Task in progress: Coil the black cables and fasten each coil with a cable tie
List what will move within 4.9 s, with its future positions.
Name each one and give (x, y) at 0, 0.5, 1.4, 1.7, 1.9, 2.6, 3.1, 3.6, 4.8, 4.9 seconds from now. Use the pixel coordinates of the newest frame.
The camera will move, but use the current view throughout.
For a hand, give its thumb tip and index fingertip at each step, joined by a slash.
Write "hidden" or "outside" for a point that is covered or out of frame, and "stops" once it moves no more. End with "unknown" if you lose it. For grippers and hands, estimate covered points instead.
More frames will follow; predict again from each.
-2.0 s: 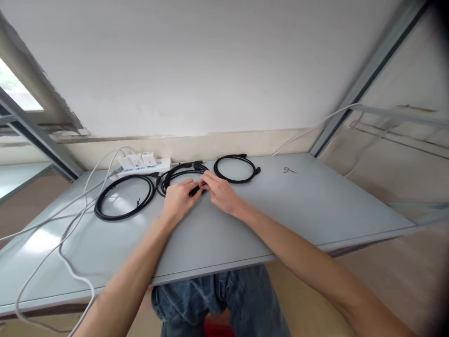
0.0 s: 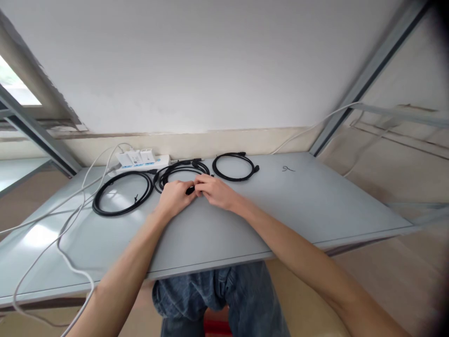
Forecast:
left hand: (198, 190)/(194, 192) (198, 184)/(199, 182) (195, 185)/(195, 185) (194, 186)/(195, 186) (196, 186)/(197, 184) (198, 184)/(199, 186) (190, 184)/(192, 189) (190, 183)/(193, 189) (192, 182)/(198, 178) (192, 181)/(198, 178)
right hand: (204, 189)/(201, 199) (197, 176)/(200, 176) (196, 185)/(206, 175) (197, 186)/(206, 176) (197, 187)/(207, 176) (206, 181)/(198, 176) (200, 183)/(194, 188) (197, 189)/(208, 193) (202, 177)/(199, 185) (201, 177)/(198, 185)

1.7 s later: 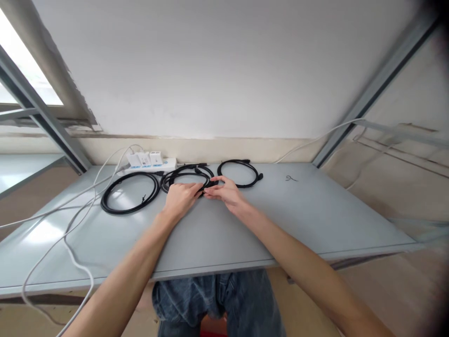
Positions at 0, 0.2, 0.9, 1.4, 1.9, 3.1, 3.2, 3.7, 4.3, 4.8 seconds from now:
left hand: (200, 190)/(200, 190) (201, 190)/(202, 188) (204, 187)/(204, 190) (196, 187)/(197, 192) (196, 187)/(198, 193) (198, 185)/(204, 183) stops
right hand: (203, 190)/(212, 180) (203, 191)/(212, 180) (211, 185)/(205, 180) (206, 187)/(200, 191) (203, 193)/(213, 197) (207, 182)/(205, 189) (206, 181)/(204, 189) (206, 181)/(204, 190) (201, 183)/(200, 191) (199, 184)/(200, 193)

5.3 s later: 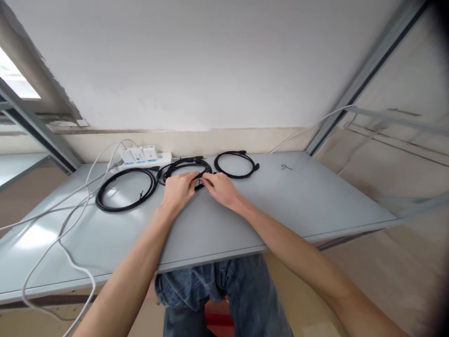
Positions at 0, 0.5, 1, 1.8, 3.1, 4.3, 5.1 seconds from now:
black twist tie: (200, 181) (201, 180) hidden hidden (208, 178) (209, 175) (211, 180)
right hand: (202, 179)/(204, 186) (209, 179)/(208, 181) (209, 182)/(208, 183) (206, 175)/(211, 181) (207, 178)/(211, 184) (209, 172)/(209, 187) (208, 181)/(209, 175)

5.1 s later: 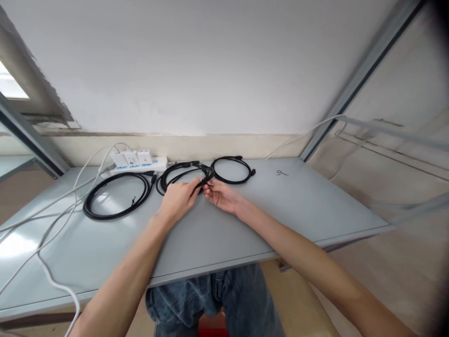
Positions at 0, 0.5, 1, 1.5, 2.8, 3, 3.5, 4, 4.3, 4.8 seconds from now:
left hand: (199, 187)/(198, 188) (199, 188)/(200, 188) (198, 189)/(197, 189) (198, 189)/(196, 191) (201, 186)/(204, 175) stops
right hand: (204, 186)/(205, 180) (204, 185)/(203, 177) (203, 188)/(203, 183) (202, 189)/(205, 189) (206, 183)/(207, 190) (204, 185)/(205, 193) (204, 181)/(208, 182) (199, 186)/(202, 183) (201, 188)/(203, 182) (198, 187)/(206, 182)

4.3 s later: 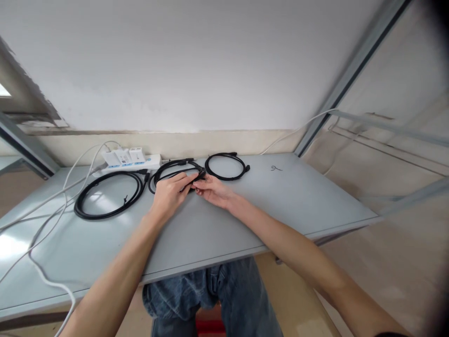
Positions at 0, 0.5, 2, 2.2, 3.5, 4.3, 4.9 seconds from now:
coiled black cable: (179, 175) (179, 174) (178, 176) (177, 177) (178, 174) (179, 173) (136, 116)
black twist tie: (193, 186) (193, 186) hidden hidden (194, 179) (192, 180) (73, 116)
left hand: (191, 182)/(198, 175) (190, 181)/(196, 174) (191, 184)/(197, 181) (190, 184)/(195, 186) (190, 185)/(188, 191) (187, 186)/(186, 192) (94, 112)/(119, 145)
right hand: (193, 185)/(196, 179) (191, 184)/(200, 179) (199, 185)/(196, 189) (204, 188)/(196, 187) (196, 173)/(197, 182) (196, 181)/(199, 190) (197, 174)/(189, 173)

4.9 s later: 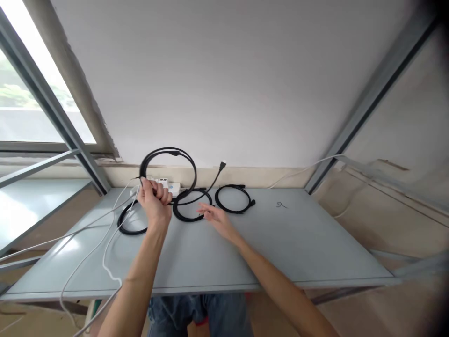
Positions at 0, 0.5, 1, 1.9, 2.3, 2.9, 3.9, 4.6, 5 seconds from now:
coiled black cable: (168, 174) (207, 204) (209, 211) (204, 213) (210, 208) (205, 205) (193, 200) stops
black twist tie: (281, 205) (281, 205) (281, 205) (281, 205) (281, 205) (281, 205) (275, 204) (228, 196) (200, 206)
left hand: (148, 177)/(156, 192) (198, 197)/(190, 210) (198, 200)/(196, 200) (195, 201)/(186, 188) (203, 204)/(203, 191) (216, 222)/(213, 224) (200, 208)/(191, 219) (199, 208)/(190, 217) (204, 215)/(197, 218)
right hand: (204, 212)/(199, 208) (229, 192)/(224, 204) (219, 201)/(230, 212) (218, 204)/(224, 194) (224, 197)/(224, 201) (228, 194)/(222, 193) (274, 205)/(272, 205) (228, 197)/(226, 197) (201, 204)/(201, 207)

